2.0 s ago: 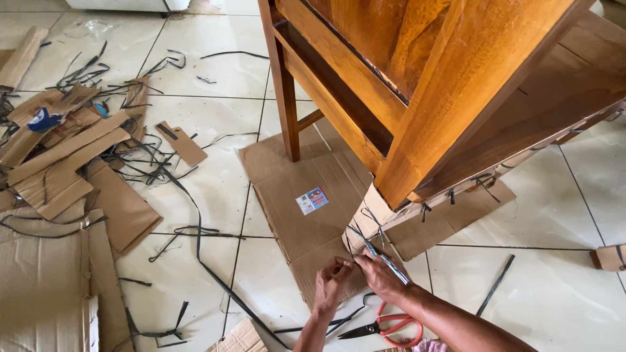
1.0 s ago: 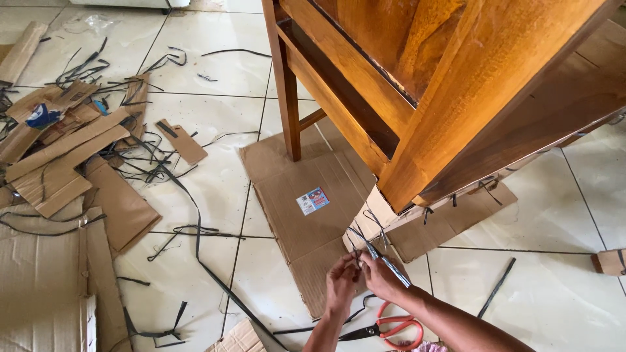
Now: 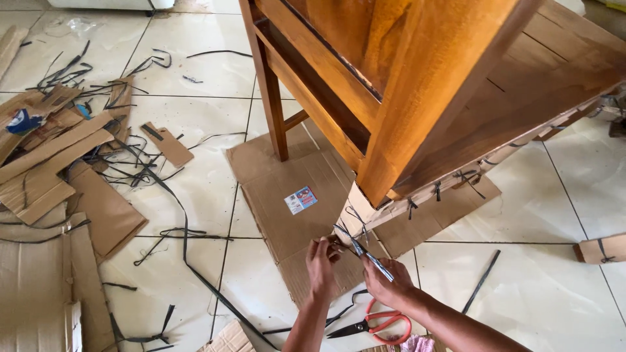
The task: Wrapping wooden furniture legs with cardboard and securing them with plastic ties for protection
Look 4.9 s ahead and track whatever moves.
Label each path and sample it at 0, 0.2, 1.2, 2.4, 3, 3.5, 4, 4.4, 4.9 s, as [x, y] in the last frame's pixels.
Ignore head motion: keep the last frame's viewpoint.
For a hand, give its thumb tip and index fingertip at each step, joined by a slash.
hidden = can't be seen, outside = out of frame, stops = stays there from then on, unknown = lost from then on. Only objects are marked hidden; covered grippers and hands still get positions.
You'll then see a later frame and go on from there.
left hand: [324, 239]/[332, 240] [321, 234]/[329, 240] [320, 233]/[327, 235] [341, 250]/[333, 237] [340, 249]/[340, 245] [340, 255]/[337, 249] stops
right hand: [367, 271]/[366, 257] [365, 265]/[364, 256] [378, 267]/[363, 248] [363, 261]/[350, 252] [355, 266]/[344, 256] [351, 270]/[343, 265] [353, 260]/[348, 250] [352, 266]/[347, 254] [367, 250]/[356, 243]

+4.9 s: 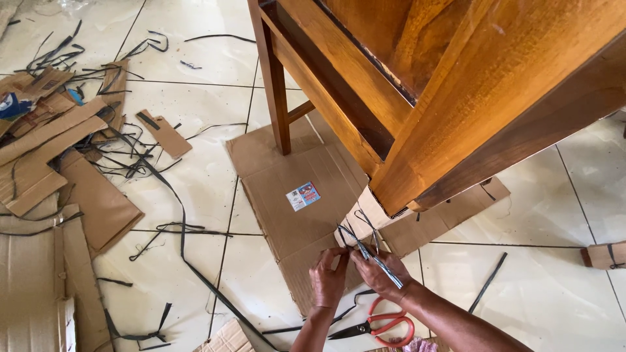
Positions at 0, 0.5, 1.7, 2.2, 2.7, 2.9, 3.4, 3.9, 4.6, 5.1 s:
red-handled scissors: [373, 327] [373, 327] [373, 327] [373, 327] [373, 327] [373, 327] [373, 327] [374, 322] [391, 300] [410, 294]
black plastic tie: [369, 254] [368, 253] [369, 250] [368, 256] [366, 252] [365, 252] [363, 253] [366, 248] [362, 248] [357, 247]
left hand: [347, 255]/[345, 250] [346, 257]/[344, 252] [344, 254]/[345, 252] [339, 246]/[339, 243] [339, 246]/[338, 241] [340, 242]/[340, 243] [338, 239]/[336, 240] [339, 250]/[347, 254] [373, 259]/[379, 252] [349, 257]/[353, 257]
right hand: [373, 249]/[362, 242] [362, 261]/[353, 248] [358, 259]/[351, 255] [365, 264]/[366, 255] [378, 261]/[378, 255] [367, 269]/[370, 270] [370, 273]/[366, 267] [400, 322]/[384, 303] [416, 312]/[398, 298] [415, 309]/[404, 292]

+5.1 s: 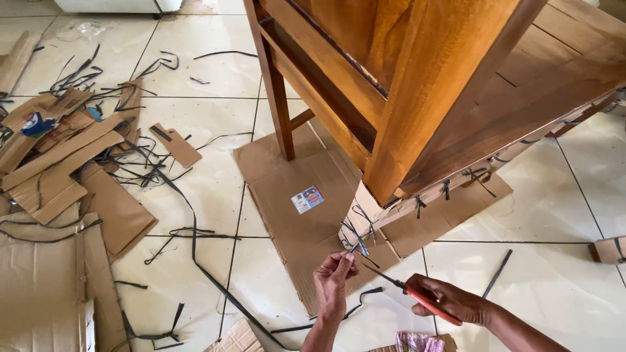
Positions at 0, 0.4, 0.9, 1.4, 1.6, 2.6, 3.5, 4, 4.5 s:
wooden chair: [423, 103] [423, 103] [423, 103] [423, 103] [423, 103] [423, 103] [413, 90] [418, 104] [392, 64]
red-handled scissors: [411, 290] [396, 279] [386, 277] [388, 285] [388, 300] [423, 306] stops
flat cardboard mat with sticker: [312, 208] [312, 208] [312, 208] [312, 208] [312, 208] [312, 208] [312, 208] [312, 208] [355, 203]
left hand: [349, 257]/[354, 257] [349, 258]/[351, 258] [351, 261]/[353, 262] [345, 267]/[348, 267] [340, 277]/[346, 279] [309, 190]/[308, 182] [281, 73]/[261, 40] [272, 66]/[257, 45] [279, 116]/[254, 102]
right hand: [417, 307]/[406, 291] [394, 297]/[389, 282] [380, 287]/[387, 282] [380, 296]/[393, 295] [394, 314]/[397, 305] [371, 218]/[391, 185] [335, 206]/[337, 197] [376, 193]/[358, 182] [421, 187]/[436, 169]

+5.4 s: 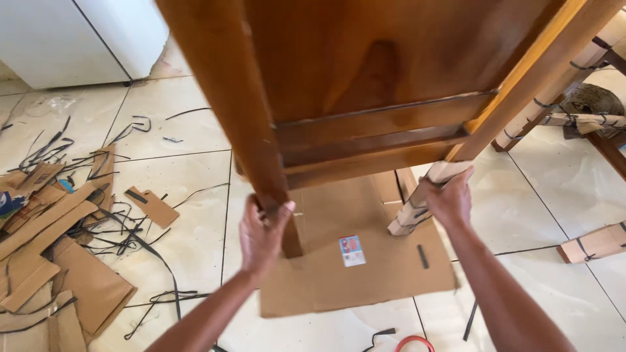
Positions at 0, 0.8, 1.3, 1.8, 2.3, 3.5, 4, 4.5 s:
wooden chair: [367, 108] [360, 143] [363, 135] [356, 135] stops
flat cardboard mat with sticker: [352, 240] [380, 248] [356, 237] stops
left hand: [294, 203]/[270, 196] [355, 262]/[346, 246] [353, 264]/[348, 245] [288, 336]/[277, 340] outside outside/[197, 346] outside outside
right hand: [417, 179]/[466, 167] [443, 159]/[470, 158] [427, 200]/[444, 179] [372, 320]/[364, 305] outside unknown

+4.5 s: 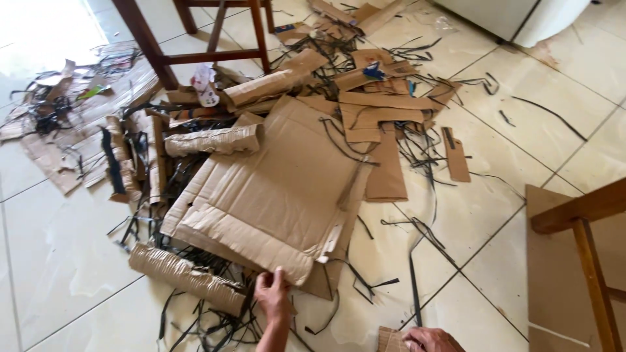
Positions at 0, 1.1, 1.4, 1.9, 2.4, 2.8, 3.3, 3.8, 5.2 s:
large creased cardboard sheet: [274, 191] [313, 193] [313, 195] [322, 193] [320, 191] [322, 184] [323, 183] [321, 194] [295, 158]
rolled corrugated cardboard piece: [188, 279] [189, 257] [159, 266] [172, 272] [199, 267] [213, 261] [218, 261] hidden hidden
long folded cardboard strip: [156, 161] [156, 161] [156, 161] [156, 161] [156, 161] [156, 161] [156, 161] [156, 161] [155, 134]
left hand: [280, 269]/[280, 272] [270, 281]/[253, 264] [244, 281]/[223, 268] [266, 279]/[238, 263] [294, 294]/[271, 270] [296, 294]/[277, 272] [292, 293]/[273, 274] [289, 289]/[272, 273] [173, 193]/[172, 183]
right hand: [408, 340]/[407, 340] [363, 296]/[351, 275] [370, 297]/[358, 276] [345, 274]/[336, 257] [318, 283]/[294, 244] [302, 261]/[278, 233] [287, 241]/[261, 226] [282, 271]/[249, 263] [265, 251]/[254, 216]

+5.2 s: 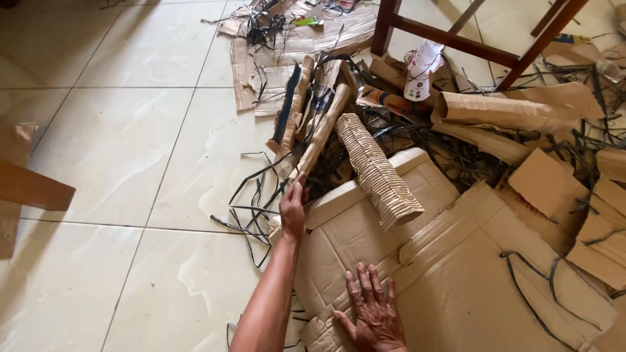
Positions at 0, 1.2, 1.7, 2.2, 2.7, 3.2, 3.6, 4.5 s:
large creased cardboard sheet: [450, 279] outside stops
long folded cardboard strip: [321, 135] outside outside outside hidden hidden hidden hidden
left hand: [298, 187]/[303, 175] outside outside outside outside unknown
right hand: [334, 314]/[350, 274] outside/[412, 340] outside outside outside outside outside unknown

